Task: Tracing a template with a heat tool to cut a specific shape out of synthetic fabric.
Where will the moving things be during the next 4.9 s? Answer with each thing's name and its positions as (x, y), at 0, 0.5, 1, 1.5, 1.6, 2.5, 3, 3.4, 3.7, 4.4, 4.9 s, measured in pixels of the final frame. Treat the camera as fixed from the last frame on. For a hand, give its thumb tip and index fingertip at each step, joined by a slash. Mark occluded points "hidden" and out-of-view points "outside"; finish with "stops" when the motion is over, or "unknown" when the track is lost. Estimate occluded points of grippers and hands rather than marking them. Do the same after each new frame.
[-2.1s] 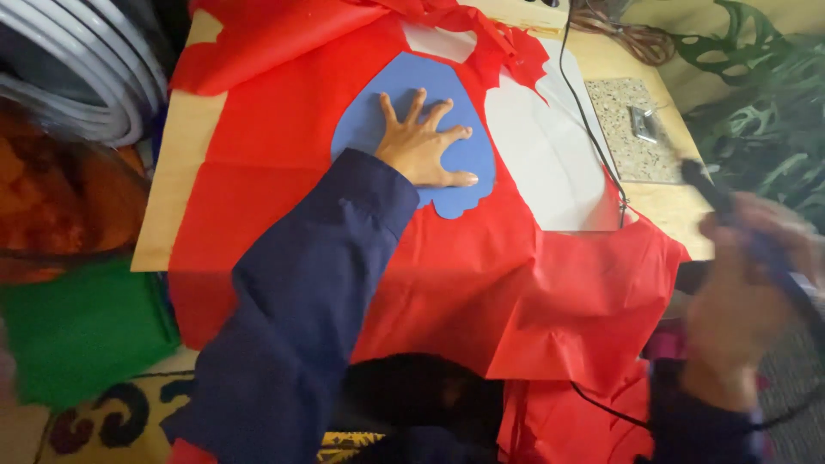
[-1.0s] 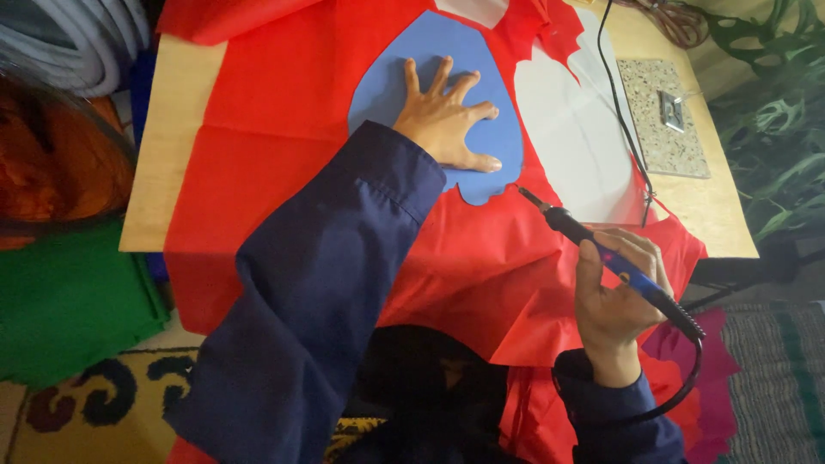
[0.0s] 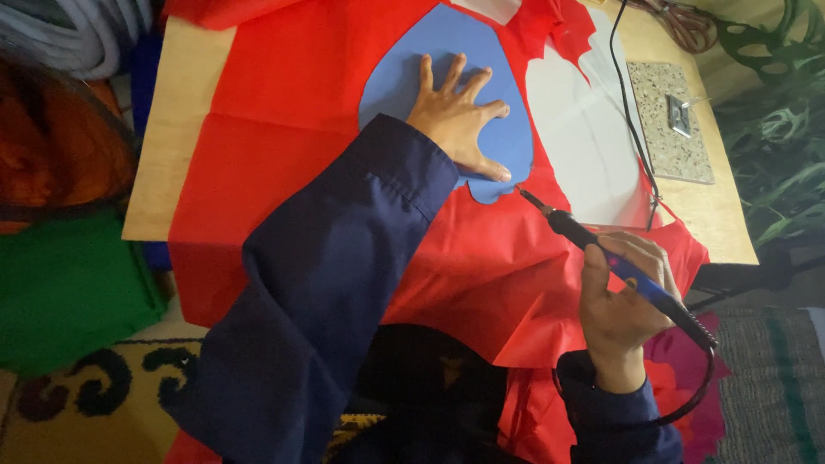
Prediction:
blue and black soldering iron: (610, 259) (610, 258) (612, 257) (607, 258) (605, 259) (601, 271) (595, 274) (591, 278) (604, 280) (605, 265) (601, 273)
right hand: (596, 243)/(607, 241) (597, 242)/(608, 242) (597, 242)/(610, 241) (591, 240)/(604, 242) (592, 243)/(605, 243) (586, 256)/(600, 255) (577, 260)/(593, 255) (577, 264)/(594, 260) (592, 265)/(604, 263) (594, 247)/(604, 249) (584, 257)/(602, 255)

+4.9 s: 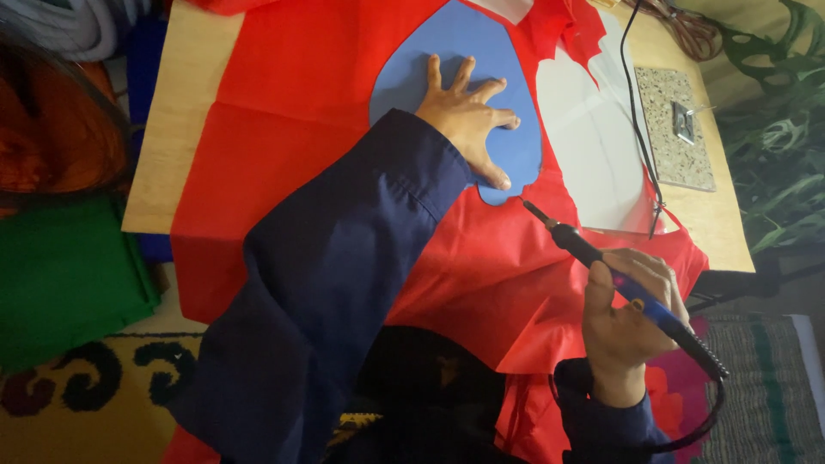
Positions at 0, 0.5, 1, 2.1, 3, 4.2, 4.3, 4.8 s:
blue and black soldering iron: (615, 278) (607, 279) (604, 285) (618, 269) (608, 280) (608, 304) (601, 308) (562, 283)
right hand: (599, 261)/(616, 260) (595, 261)/(606, 260) (590, 270)/(604, 266) (603, 253)/(620, 253) (593, 263)/(606, 260) (592, 295)/(610, 286) (583, 294)/(602, 285) (544, 271)/(564, 261)

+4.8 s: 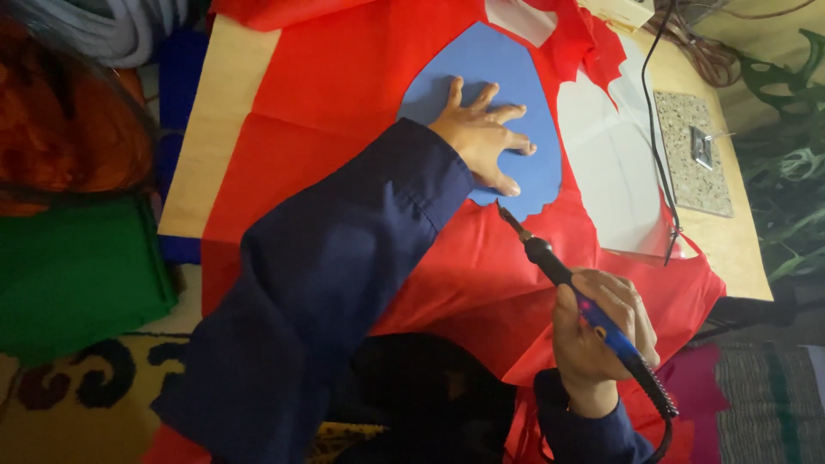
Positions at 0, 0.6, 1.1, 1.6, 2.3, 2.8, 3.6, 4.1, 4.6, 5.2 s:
blue and black soldering iron: (581, 302) (577, 299) (586, 304) (580, 300) (594, 316) (691, 320) (567, 309) (564, 307) (567, 311) (618, 296)
right hand: (564, 290)/(584, 280) (558, 283)/(578, 277) (570, 286)/(585, 285) (564, 282)/(581, 280) (581, 303)/(596, 300) (669, 353)/(703, 347) (553, 296)/(569, 289) (545, 286)/(563, 280) (551, 290)/(564, 286) (603, 277)/(606, 274)

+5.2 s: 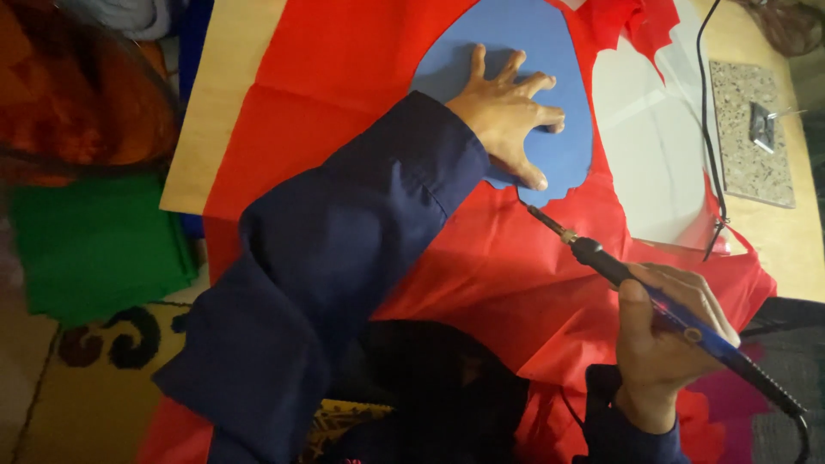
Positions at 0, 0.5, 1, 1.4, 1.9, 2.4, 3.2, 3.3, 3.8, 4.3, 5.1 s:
blue and black soldering iron: (648, 294) (661, 289) (674, 273) (679, 261) (684, 251) (686, 236) (694, 236) (706, 248) (648, 306) (609, 296) (595, 297)
left hand: (540, 190)/(553, 133) (543, 195)/(556, 134) (545, 199)/(555, 134) (545, 202)/(555, 135) (543, 203)/(555, 135) (543, 203)/(556, 134) (544, 202)/(556, 133) (544, 201)/(555, 134) (541, 170)/(557, 136) stops
right hand: (632, 272)/(636, 268) (646, 269)/(648, 265) (666, 257)/(665, 250) (670, 250)/(666, 244) (683, 239)/(676, 239) (688, 223)/(677, 226) (701, 225)/(691, 230) (717, 238)/(706, 239) (636, 295)/(648, 283) (586, 274)/(606, 267) (574, 271)/(592, 265)

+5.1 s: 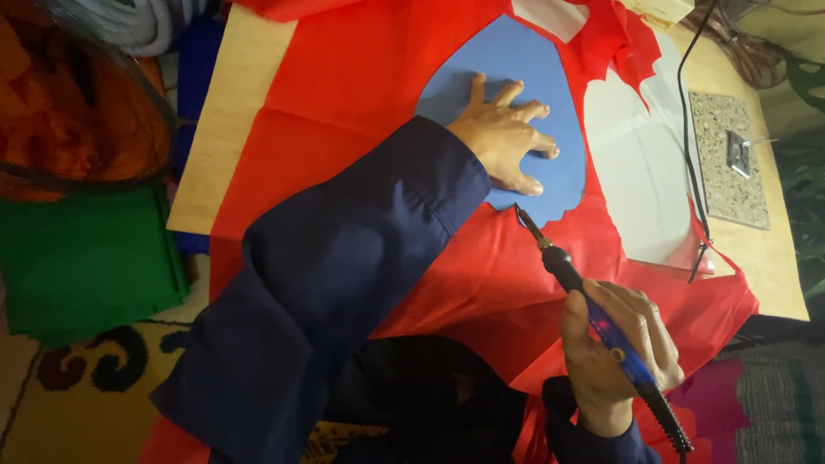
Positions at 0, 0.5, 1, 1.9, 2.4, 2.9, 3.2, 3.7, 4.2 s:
blue and black soldering iron: (596, 317) (640, 318) (674, 281) (680, 259) (683, 253) (687, 250) (726, 280) (757, 220) (783, 173)
left hand: (540, 193)/(551, 157) (539, 201)/(551, 158) (541, 218)/(550, 160) (540, 223)/(550, 162) (542, 224)/(551, 161) (543, 223)/(551, 161) (542, 225)/(549, 163) (544, 225)/(556, 160) (547, 218)/(557, 154)
right hand: (575, 291)/(591, 285) (627, 291)/(629, 294) (663, 272)/(662, 264) (678, 258)/(674, 248) (683, 253)/(677, 243) (686, 247)/(679, 240) (736, 286)/(714, 280) outside (790, 185)/(761, 168)

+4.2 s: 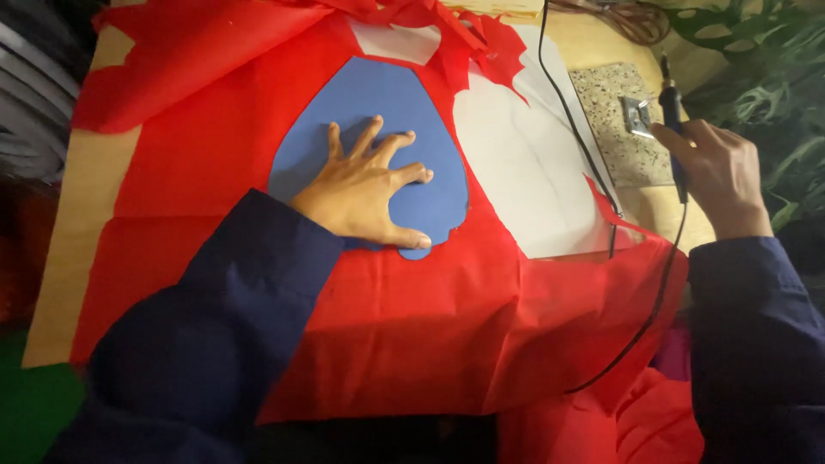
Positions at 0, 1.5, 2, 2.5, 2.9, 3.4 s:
blue and black soldering iron: (673, 129) (638, 143) stops
left hand: (424, 246)/(428, 177) (428, 247)/(421, 185) (419, 249)/(421, 184) (416, 241)/(423, 182) (417, 242)/(424, 182) (413, 227)/(425, 182)
right hand: (690, 137)/(654, 129) (435, 336)/(436, 267) (444, 328)/(443, 266) (371, 350)/(388, 291) (370, 352)/(380, 297) (337, 342)/(362, 279)

